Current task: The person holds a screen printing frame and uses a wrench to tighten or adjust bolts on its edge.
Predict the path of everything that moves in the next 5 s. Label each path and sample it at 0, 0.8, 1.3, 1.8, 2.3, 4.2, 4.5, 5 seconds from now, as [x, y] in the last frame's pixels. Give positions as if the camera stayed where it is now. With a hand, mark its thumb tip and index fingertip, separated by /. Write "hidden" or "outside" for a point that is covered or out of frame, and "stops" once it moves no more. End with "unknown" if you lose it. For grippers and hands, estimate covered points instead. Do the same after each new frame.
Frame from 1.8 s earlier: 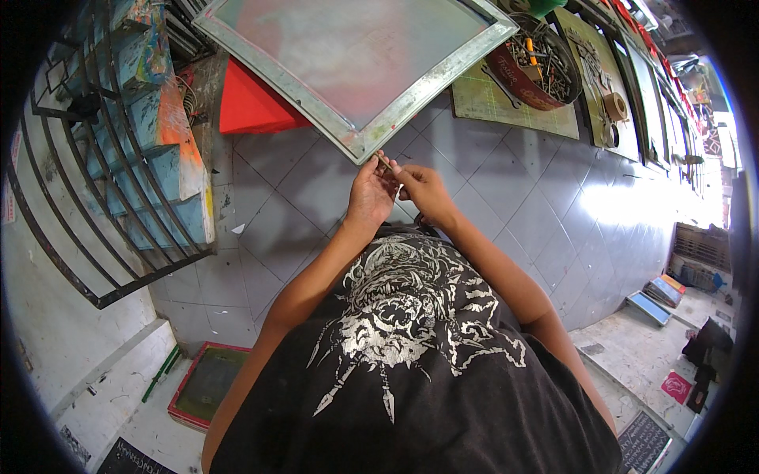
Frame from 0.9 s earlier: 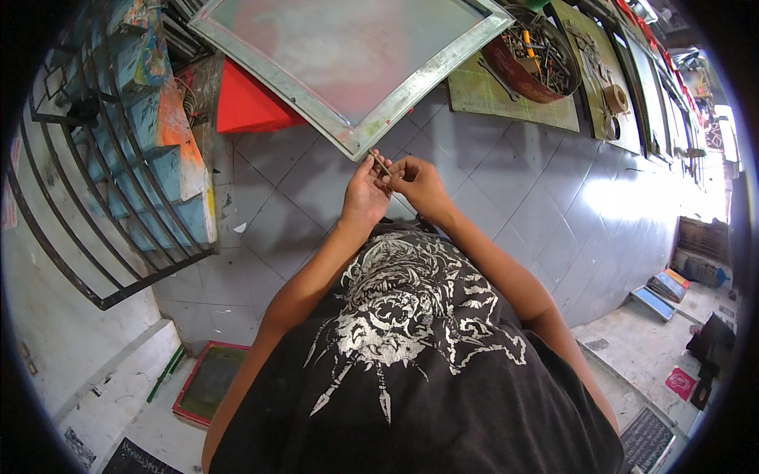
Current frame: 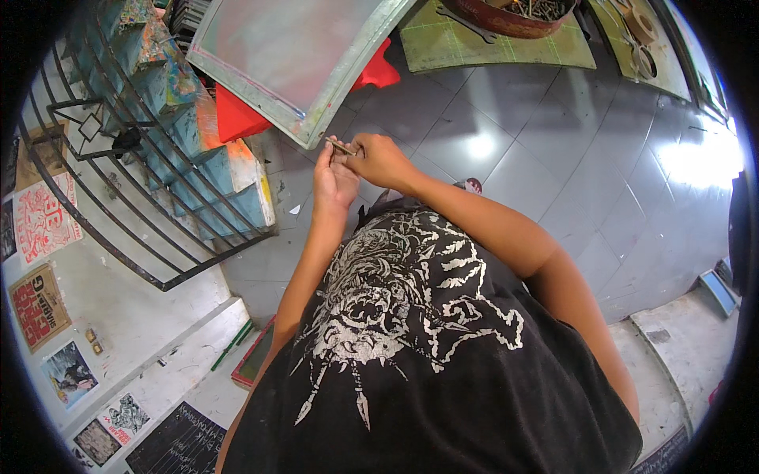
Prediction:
metal bolt: [340, 147] [323, 136] [325, 132] [332, 127] [348, 122] [358, 119] [359, 117] [353, 122]
small bunch of metal bolts: [339, 159] [301, 211] [298, 207] [291, 242] [261, 223] stops
left hand: [326, 143]/[332, 138] [293, 200]/[295, 198] [290, 198]/[293, 196] [282, 233]/[285, 230] [254, 215]/[256, 214] stops
right hand: [344, 158]/[357, 156] [323, 142]/[321, 137] [324, 134]/[331, 134] [327, 131]/[336, 129] [342, 124]/[350, 123] [354, 117]/[354, 125] [353, 119]/[359, 122] [350, 126]/[354, 121]

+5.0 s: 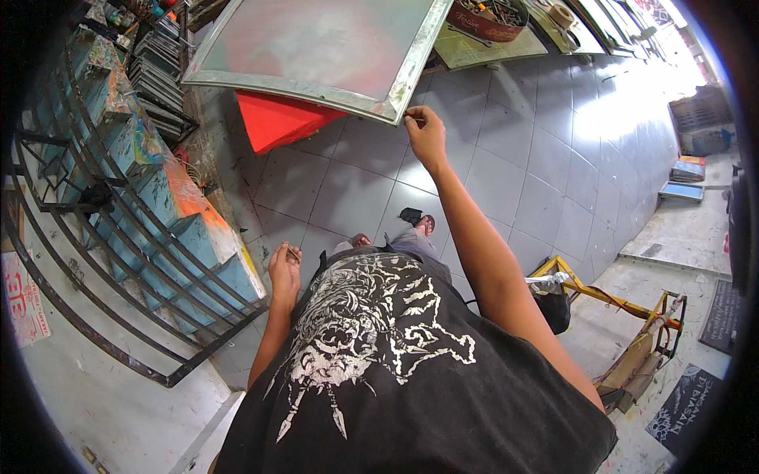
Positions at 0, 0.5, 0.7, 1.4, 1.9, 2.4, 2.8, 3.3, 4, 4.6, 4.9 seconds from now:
small bunch of metal bolts: [293, 254] [316, 210] [356, 180] [427, 143] [427, 138] [444, 140] [434, 142] [417, 148] [433, 147] [443, 148] [441, 148]
left hand: [283, 245]/[287, 244] [303, 201]/[306, 198] [341, 172]/[345, 168] [413, 139]/[416, 136] [416, 136]/[418, 132] [427, 134]/[431, 130] [421, 134]/[423, 131] [398, 146]/[400, 143] [417, 139]/[421, 140] [430, 136]/[433, 135] [427, 139]/[432, 140]
right hand: [407, 116]/[407, 113] [407, 117]/[406, 117] [409, 138]/[408, 138] [440, 151]/[442, 156] [442, 140]/[444, 152] [456, 141]/[457, 153] [474, 90]/[473, 93] [439, 151]/[439, 146] [449, 154]/[451, 151] [453, 153]/[451, 162] [452, 151]/[452, 161]

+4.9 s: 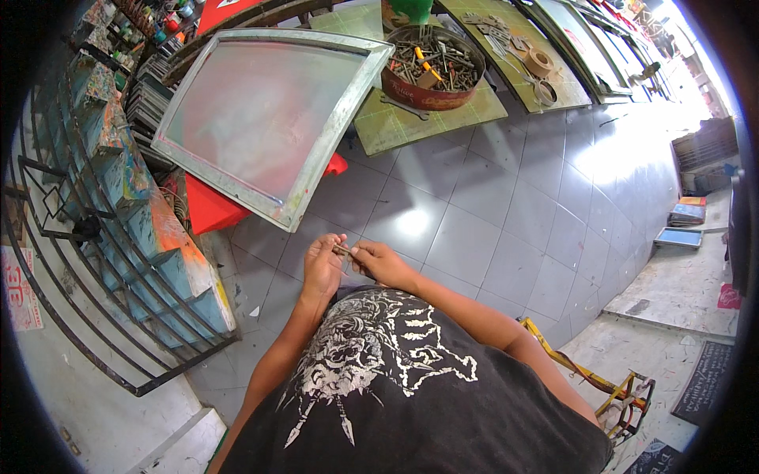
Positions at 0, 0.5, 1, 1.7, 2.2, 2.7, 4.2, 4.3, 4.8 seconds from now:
small bunch of metal bolts: [343, 249] [347, 254] [347, 246] [325, 232] [312, 227] stops
left hand: [330, 239]/[334, 240] [333, 241]/[339, 243] [337, 239]/[342, 240] [309, 223]/[315, 220] [300, 222]/[305, 217] stops
right hand: [353, 253]/[355, 261] [354, 250]/[355, 264] [355, 256]/[364, 255] [333, 238]/[341, 239] [324, 236]/[330, 233] [321, 231]/[326, 231] [320, 229]/[331, 236] [320, 228]/[333, 238] [324, 233]/[333, 230]

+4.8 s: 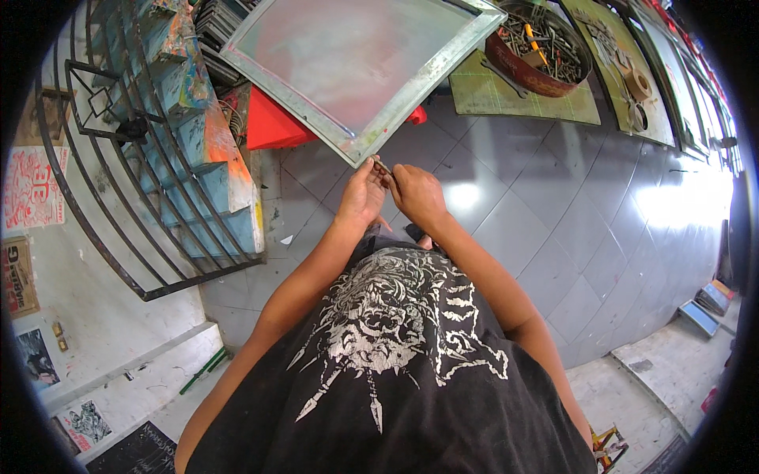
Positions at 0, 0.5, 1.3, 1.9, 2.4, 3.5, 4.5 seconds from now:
right hand: [391, 180]/[400, 180] [390, 183]/[400, 182] [394, 168]/[395, 187] [388, 164]/[391, 183] [389, 165]/[394, 177] [388, 172]/[398, 179] [392, 176]/[399, 175]

